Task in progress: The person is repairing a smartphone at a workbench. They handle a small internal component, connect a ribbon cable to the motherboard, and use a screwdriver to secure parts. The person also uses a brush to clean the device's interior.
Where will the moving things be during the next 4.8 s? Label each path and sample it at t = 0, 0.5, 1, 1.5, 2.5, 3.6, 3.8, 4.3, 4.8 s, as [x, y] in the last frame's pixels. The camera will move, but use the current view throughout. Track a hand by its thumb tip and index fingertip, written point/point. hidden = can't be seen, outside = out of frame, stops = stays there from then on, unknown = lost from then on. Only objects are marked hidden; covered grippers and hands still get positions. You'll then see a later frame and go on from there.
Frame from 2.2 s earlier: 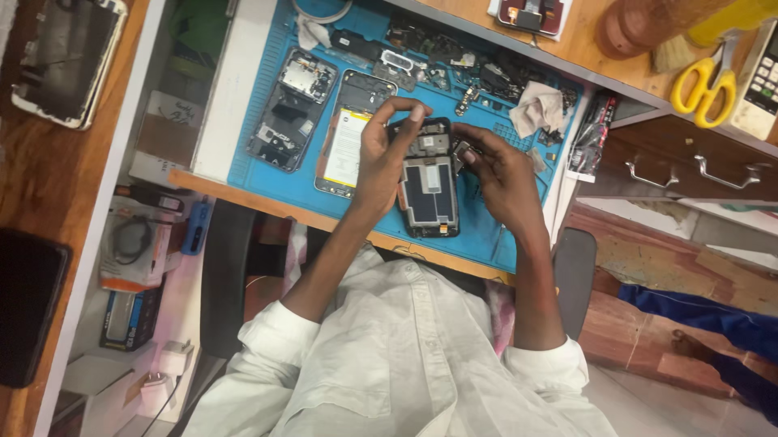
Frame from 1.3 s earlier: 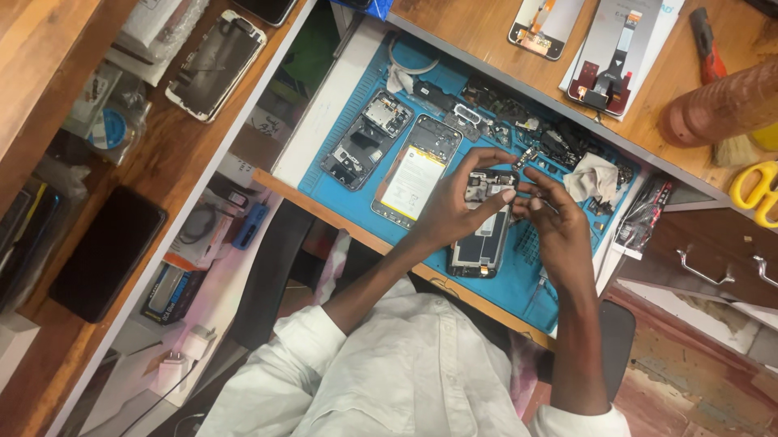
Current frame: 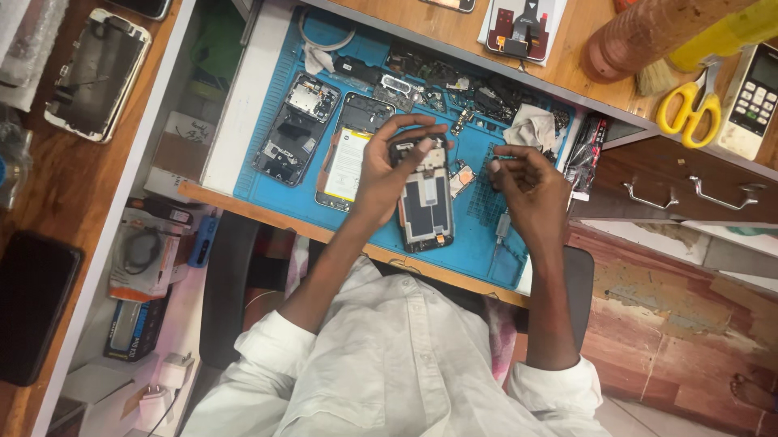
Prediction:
black phone frame with cracked screen: [423, 193] [409, 191] [410, 191] [418, 196] [420, 211] stops
phone motherboard with metal shields: [459, 180] [452, 188] [465, 192] [467, 181] [369, 146] [389, 157] [394, 154] [416, 156] [431, 150]
tiny black camera module: hidden hidden hidden [447, 161] [447, 161] [447, 161] [456, 165] [480, 146] [491, 159]
left hand: [432, 145]/[430, 120] [422, 145]/[422, 126] [429, 153]/[426, 134] [444, 174]/[445, 146] [381, 159]/[361, 104] [355, 135]/[400, 111] [352, 129]/[408, 115] [389, 129]/[428, 113] [451, 160]/[453, 135]
right hand: [493, 166]/[497, 149] [462, 182]/[463, 169] [485, 195]/[487, 182] [471, 188]/[480, 180] [440, 184]/[441, 142] [460, 151]/[457, 125] [464, 169]/[464, 151] [488, 155]/[489, 141] [510, 161]/[507, 151]

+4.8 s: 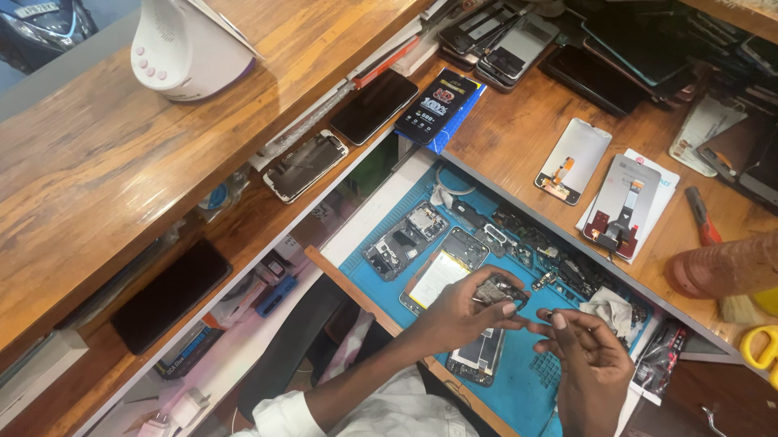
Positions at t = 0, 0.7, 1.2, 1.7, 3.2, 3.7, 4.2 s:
phone motherboard with metal shields: [497, 293] [497, 285] [503, 294] [509, 297] [520, 311] stops
tiny black camera module: [546, 314] [559, 298] [542, 314] [555, 311] [562, 313] [532, 305] [527, 303]
left hand: [513, 305]/[518, 287] [505, 298]/[511, 279] [503, 299]/[503, 262] [506, 317]/[508, 318] [511, 322]/[521, 270] [498, 308]/[511, 288] [497, 314]/[514, 300]
right hand: [561, 323]/[560, 314] [567, 319]/[559, 304] [536, 324]/[549, 298] [550, 320]/[559, 306] [558, 326]/[574, 314] [519, 326]/[536, 309] [513, 327]/[533, 311]

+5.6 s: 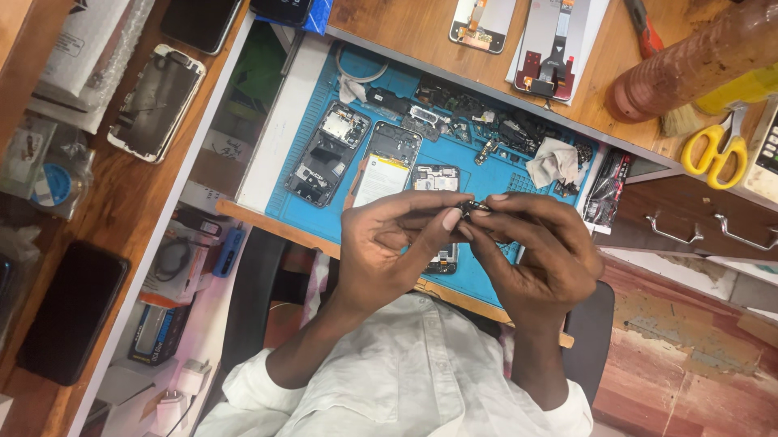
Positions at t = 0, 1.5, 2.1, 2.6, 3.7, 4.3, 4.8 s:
black phone frame with cracked screen: [435, 221] [445, 218] [502, 228] [437, 206] [411, 202] [425, 212] [427, 213]
phone motherboard with metal shields: [470, 209] [377, 210] [431, 208] hidden hidden hidden hidden
left hand: [450, 219]/[465, 198] [367, 189]/[378, 174] [454, 189]/[465, 168] [400, 180]/[449, 142] [355, 183]/[420, 129] [378, 191]/[439, 146] [375, 191]/[441, 153]
right hand: [468, 224]/[486, 209] [468, 225]/[475, 213] [527, 250]/[524, 235] [431, 243]/[461, 230] [456, 206]/[479, 191] [457, 222]/[452, 206] [457, 230]/[475, 204]

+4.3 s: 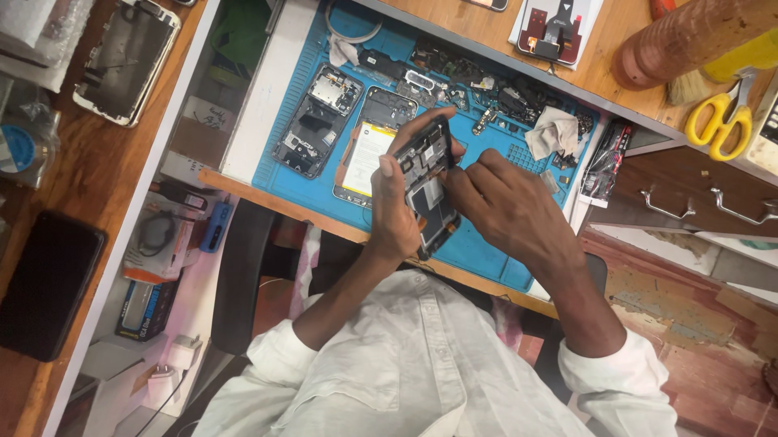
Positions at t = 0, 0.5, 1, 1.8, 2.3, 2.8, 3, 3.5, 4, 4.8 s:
black phone frame with cracked screen: [429, 186] [431, 187] [432, 195] [440, 195] [443, 191] [424, 173] [435, 171] [447, 189] [407, 163] [413, 177]
left hand: [376, 162]/[442, 113] [373, 163]/[444, 121] [382, 162]/[445, 117] [390, 182]/[455, 117] [375, 174]/[458, 105] [397, 211]/[437, 131] [408, 217]/[453, 128] [418, 252]/[472, 149] [343, 191]/[445, 136] [349, 184]/[440, 135]
right hand: [459, 196]/[454, 180] [459, 205]/[480, 177] [457, 197]/[458, 184] [459, 232]/[481, 228] [482, 194]/[477, 185] [456, 188]/[463, 184] [459, 202]/[466, 191] [467, 222]/[481, 214] [447, 195]/[477, 167] [445, 231]/[464, 228]

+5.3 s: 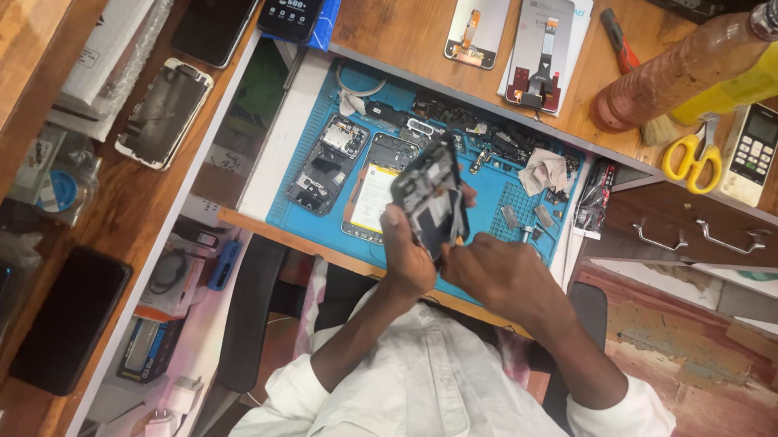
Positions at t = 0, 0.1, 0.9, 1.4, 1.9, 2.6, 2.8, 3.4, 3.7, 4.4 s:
black phone frame with cracked screen: [433, 203] [420, 193] [417, 185] [432, 197] [447, 192] [421, 189] [420, 188] [425, 187] [427, 197] [419, 203]
left hand: [386, 206]/[451, 172] [372, 203]/[444, 159] [369, 196]/[430, 149] [391, 195]/[447, 158] [404, 195]/[461, 158] [344, 178]/[443, 142] [347, 178]/[449, 146] [359, 180]/[458, 153] [366, 179]/[459, 153] [362, 164]/[431, 157]
right hand: [453, 260]/[465, 258] [449, 246]/[468, 238] [437, 209]/[452, 220] [443, 241]/[455, 238] [450, 267]/[464, 255] [449, 254]/[460, 244] [447, 247]/[445, 225] [440, 248]/[413, 222] [447, 240]/[426, 201] [441, 194]/[441, 180]

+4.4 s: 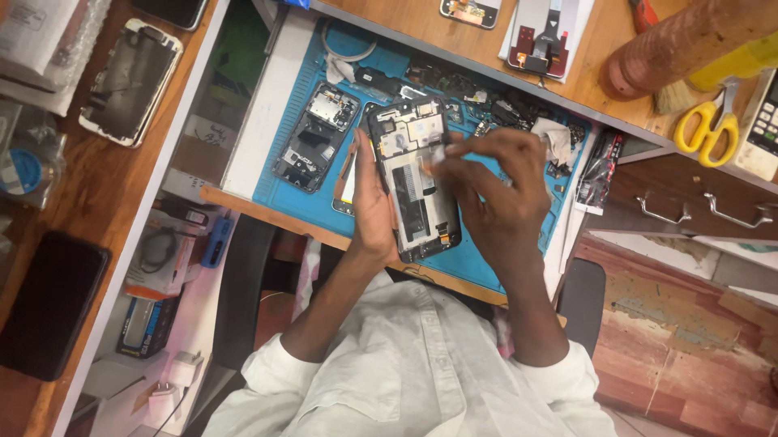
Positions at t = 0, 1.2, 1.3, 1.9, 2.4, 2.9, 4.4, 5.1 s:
black phone frame with cracked screen: [415, 180] [409, 170] [408, 163] [475, 201] [487, 193] [492, 193] [491, 201] [490, 207]
thin metal pry blade: [513, 194] [513, 194] [513, 194] [507, 191] [525, 194] [523, 180] [512, 183] [514, 192]
left hand: [352, 137]/[428, 129] [352, 127]/[428, 121] [369, 137]/[405, 113] [506, 222]/[480, 174] [508, 208]/[487, 157] [509, 212]/[499, 136] [501, 220]/[499, 170] [500, 222]/[492, 174]
right hand: [439, 170]/[439, 156] [452, 204]/[464, 187] [437, 231]/[463, 193] [513, 204]/[522, 188] [538, 191]/[554, 168] [524, 181]/[532, 164] [521, 190]/[522, 176] [526, 199]/[523, 185]

